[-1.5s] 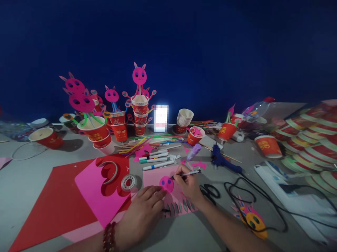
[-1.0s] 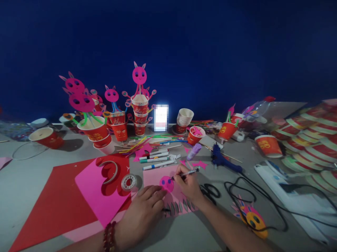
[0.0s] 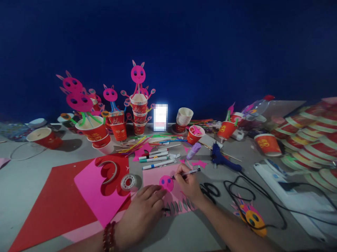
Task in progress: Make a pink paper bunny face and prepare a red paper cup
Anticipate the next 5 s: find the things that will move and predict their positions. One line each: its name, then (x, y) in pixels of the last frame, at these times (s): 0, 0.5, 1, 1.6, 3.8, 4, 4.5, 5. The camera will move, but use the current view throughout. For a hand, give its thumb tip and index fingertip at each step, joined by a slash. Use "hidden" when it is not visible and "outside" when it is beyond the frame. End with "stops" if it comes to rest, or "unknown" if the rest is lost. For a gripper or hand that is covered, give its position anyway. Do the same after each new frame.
thin black pen: (186, 173) (186, 173) (188, 172) (203, 168) (194, 237) (191, 225) (206, 170) (199, 166)
black pen cap: (166, 209) (165, 209) (166, 209) (166, 203) (180, 236) (176, 226) hidden hidden
left hand: (164, 209)/(167, 204) (164, 210)/(167, 204) (165, 210)/(167, 204) (165, 203)/(170, 199) (172, 229)/(163, 233) (178, 232)/(163, 226) (155, 205)/(157, 209) (157, 223)/(168, 216)
right hand: (177, 173)/(179, 179) (176, 173)/(178, 178) (176, 171)/(179, 177) (186, 162)/(184, 164) (195, 213)/(202, 236) (196, 214)/(191, 213) (213, 178)/(205, 172) (207, 187)/(201, 180)

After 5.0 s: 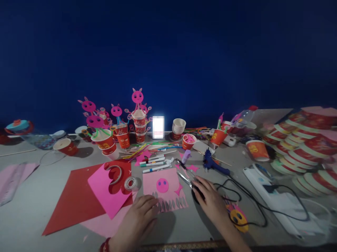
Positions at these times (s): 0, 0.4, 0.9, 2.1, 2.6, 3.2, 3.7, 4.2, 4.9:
white marker with black band: (154, 165) (154, 165) (154, 165) (154, 165) (184, 204) (207, 191) (175, 184) stops
left hand: (153, 216)/(161, 210) (152, 214)/(160, 211) (145, 190)/(150, 191) (139, 161)/(139, 161) (163, 212)/(162, 215) (154, 204)/(154, 204) (154, 201)/(159, 199) stops
right hand: (196, 188)/(192, 183) (195, 191)/(192, 185) (194, 178)/(191, 176) (190, 190)/(186, 186) (175, 195)/(171, 212) (199, 182)/(191, 184) (165, 182)/(167, 185) stops

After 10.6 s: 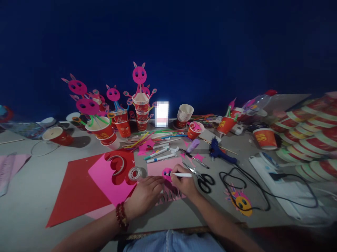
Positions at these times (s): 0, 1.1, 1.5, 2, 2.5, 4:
white marker with black band: (179, 174) (186, 173) stops
left hand: (161, 191)/(166, 187) (162, 192)/(166, 189) (161, 191)/(166, 188) (171, 199)/(173, 194) (172, 197)/(171, 191) (173, 197)/(171, 191)
right hand: (172, 172)/(173, 178) (176, 169)/(177, 175) (176, 170)/(177, 173) (178, 171)/(180, 176) stops

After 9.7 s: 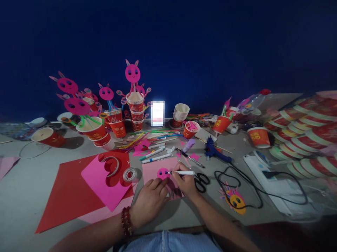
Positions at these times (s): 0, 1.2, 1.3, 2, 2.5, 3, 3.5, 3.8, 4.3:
white marker with black band: (181, 172) (181, 171) (181, 171) (189, 169) (194, 188) (192, 198) (194, 205) (195, 205) (190, 214)
white marker cap: hidden hidden hidden hidden (156, 194) (165, 199) (171, 212) (172, 213) (170, 220)
left hand: (167, 197)/(166, 191) (168, 200)/(168, 190) (168, 201)/(167, 191) (158, 198)/(161, 189) (158, 195)/(158, 196) (169, 200)/(167, 201) (177, 216)/(172, 216) (178, 218)/(171, 216) (181, 224)/(172, 220)
right hand: (174, 170)/(176, 177) (173, 168)/(173, 170) (173, 168)/(172, 169) (179, 165)/(178, 164) (182, 186)/(185, 191) (181, 197)/(183, 201) (183, 214)/(183, 211) (180, 211)/(184, 212) (203, 201)/(188, 199)

